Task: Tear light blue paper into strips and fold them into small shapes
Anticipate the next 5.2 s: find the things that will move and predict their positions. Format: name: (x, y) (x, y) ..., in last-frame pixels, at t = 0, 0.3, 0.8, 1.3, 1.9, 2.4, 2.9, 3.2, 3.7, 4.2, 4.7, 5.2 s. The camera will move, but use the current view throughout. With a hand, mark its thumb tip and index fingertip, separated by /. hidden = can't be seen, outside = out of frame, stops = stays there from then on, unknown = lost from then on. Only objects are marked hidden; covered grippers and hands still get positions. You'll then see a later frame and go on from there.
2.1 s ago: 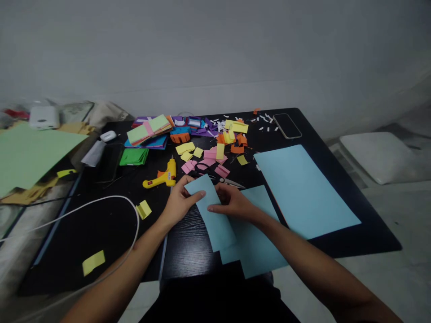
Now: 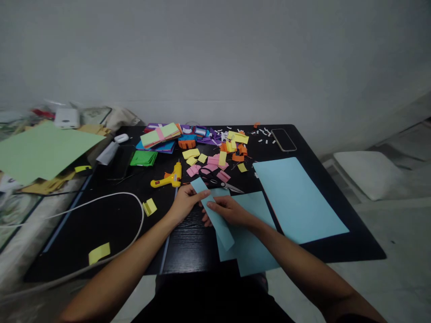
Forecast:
light blue paper strips: (213, 214) (196, 192) (195, 191) (215, 222) (217, 222) (211, 234) (209, 238) (207, 240) (210, 244) (210, 234) (200, 217) (213, 225)
left hand: (213, 194)/(206, 198) (191, 176)/(188, 183) (190, 174)/(186, 181) (205, 188)/(204, 190) (204, 184)/(199, 182) (212, 195)/(210, 197) (211, 197)/(208, 200) (211, 197)/(209, 200) (212, 195)/(210, 199) (208, 189)/(206, 191) (209, 191)/(204, 200) (211, 195)/(204, 207)
right hand: (207, 204)/(204, 211) (208, 200)/(204, 212) (209, 199)/(204, 211) (209, 203)/(199, 204) (209, 205)/(207, 191) (212, 195)/(213, 193) (211, 200)/(210, 198) (211, 199)/(213, 199) (212, 196)/(214, 198) (215, 192)/(215, 188) (216, 192)/(219, 186) (220, 187)/(224, 188)

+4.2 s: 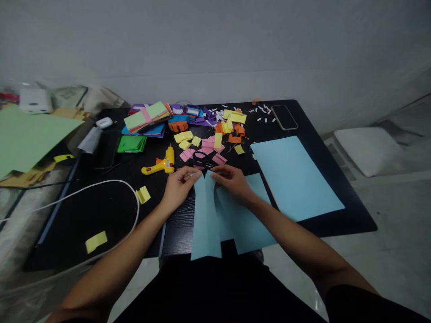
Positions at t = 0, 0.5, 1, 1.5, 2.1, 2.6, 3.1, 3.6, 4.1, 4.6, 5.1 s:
light blue paper strips: (206, 218) (195, 202) (209, 209) (211, 201) (202, 195) (205, 186) (208, 184) (205, 179) (202, 179) (202, 177) (202, 173)
left hand: (202, 174)/(200, 176) (203, 176)/(199, 185) (206, 180)/(198, 192) (205, 175)/(198, 188) (201, 175)/(197, 187) (200, 173)/(195, 185) (204, 176)/(198, 188) (203, 177)/(199, 190) (201, 174)/(195, 188) (198, 174)/(191, 188) (194, 171)/(187, 185)
right hand: (209, 176)/(210, 172) (211, 176)/(214, 170) (214, 171)/(219, 172) (210, 175)/(214, 177) (209, 178)/(215, 181) (208, 179)/(212, 182) (210, 176)/(217, 181) (209, 178)/(217, 183) (208, 180)/(213, 184) (209, 178)/(213, 183) (210, 176)/(214, 181)

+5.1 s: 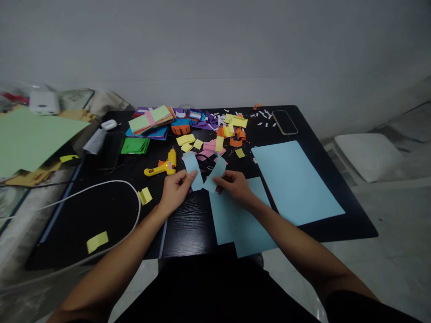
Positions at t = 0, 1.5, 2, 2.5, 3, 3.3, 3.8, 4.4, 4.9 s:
light blue paper strips: (203, 176) (209, 172) (218, 176) (243, 150) (254, 151) stops
light blue paper rectangle: (222, 214) (222, 214) (222, 214) (222, 214) (222, 214) (222, 214) (222, 214) (218, 208) (207, 203)
left hand: (196, 173)/(189, 187) (207, 182)/(196, 189) (212, 191)/(202, 193) (208, 184)/(203, 192) (209, 187)/(204, 193) (209, 187)/(204, 194) (208, 186)/(209, 190) (206, 181)/(206, 182) (199, 176)/(194, 167)
right hand: (212, 179)/(215, 184) (207, 194)/(207, 189) (217, 172)/(221, 178) (252, 142)/(258, 155) (254, 145)/(257, 143) (255, 144)/(266, 132) (223, 199)/(215, 189) (220, 196)/(214, 184) (210, 175)/(214, 166)

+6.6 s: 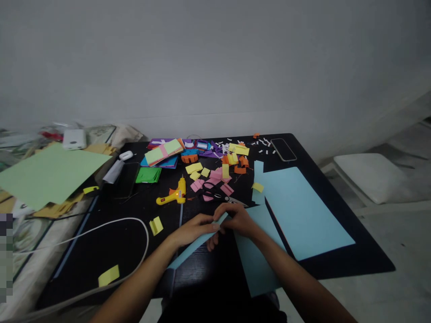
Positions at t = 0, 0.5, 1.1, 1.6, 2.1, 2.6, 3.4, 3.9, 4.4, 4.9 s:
left hand: (221, 226)/(223, 233) (219, 224)/(219, 227) (221, 222)/(222, 222) (218, 212)/(215, 215) (217, 210)/(215, 215) (217, 209)/(214, 215) stops
right hand: (213, 225)/(215, 221) (219, 208)/(215, 204) (217, 207)/(218, 203) (214, 211)/(214, 204) (215, 212)/(217, 206) (215, 212)/(216, 207) (214, 213)/(213, 209) (214, 214)/(215, 211) stops

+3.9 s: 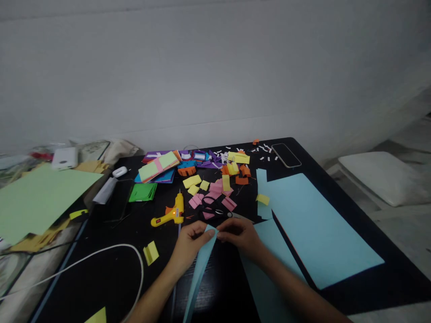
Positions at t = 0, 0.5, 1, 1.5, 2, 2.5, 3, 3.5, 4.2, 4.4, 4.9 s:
light blue paper rectangle: (199, 272) (197, 272) (198, 272) (198, 271) (200, 265) (203, 264) (208, 263) (211, 263) (201, 217) (205, 241) (225, 263)
left hand: (216, 229)/(215, 237) (216, 231)/(215, 238) (218, 232)/(214, 240) (216, 231)/(214, 238) (216, 230)/(213, 238) (218, 231)/(216, 241) (215, 227)/(213, 241) (217, 229)/(213, 242) (180, 208)/(178, 212) (191, 214)/(188, 220) (211, 227)/(206, 234)
right hand: (215, 236)/(217, 231) (215, 237)/(216, 232) (215, 238)/(217, 233) (214, 238)/(215, 231) (214, 237)/(215, 229) (215, 232)/(218, 236) (217, 228)/(220, 233) (215, 230)/(220, 235) (229, 221)/(234, 225) (218, 262)/(217, 256) (212, 238)/(219, 242)

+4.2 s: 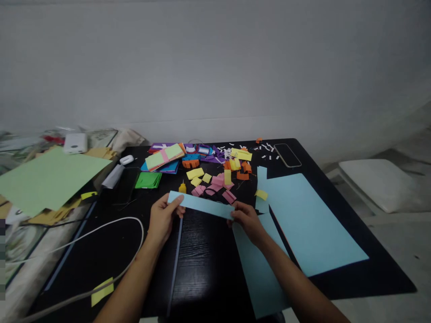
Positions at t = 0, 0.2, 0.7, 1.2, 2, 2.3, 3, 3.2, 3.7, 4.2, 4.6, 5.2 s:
light blue paper rectangle: (202, 205) (205, 226) (222, 247) (227, 259) (231, 258) (232, 258) (233, 258) (234, 258) (236, 256) (235, 256) (232, 257) (234, 254)
left hand: (184, 196)/(181, 200) (194, 202)/(190, 208) (211, 215)/(206, 221) (219, 223)/(212, 230) (214, 224)/(213, 218) (214, 225)/(216, 219) (214, 225)/(216, 219) (214, 225)/(216, 219) (214, 225)/(216, 219) (210, 220)/(212, 214) (210, 220)/(207, 227) (209, 221)/(205, 228)
right hand: (228, 211)/(232, 215) (216, 246)/(215, 241) (212, 225)/(217, 230) (216, 218)/(218, 220) (217, 218)/(220, 222) (216, 220)/(218, 224) (216, 219)/(217, 225) (216, 219)/(217, 225) (215, 220)/(216, 224) (215, 220)/(216, 224) (213, 222)/(214, 227) (216, 229)/(215, 234)

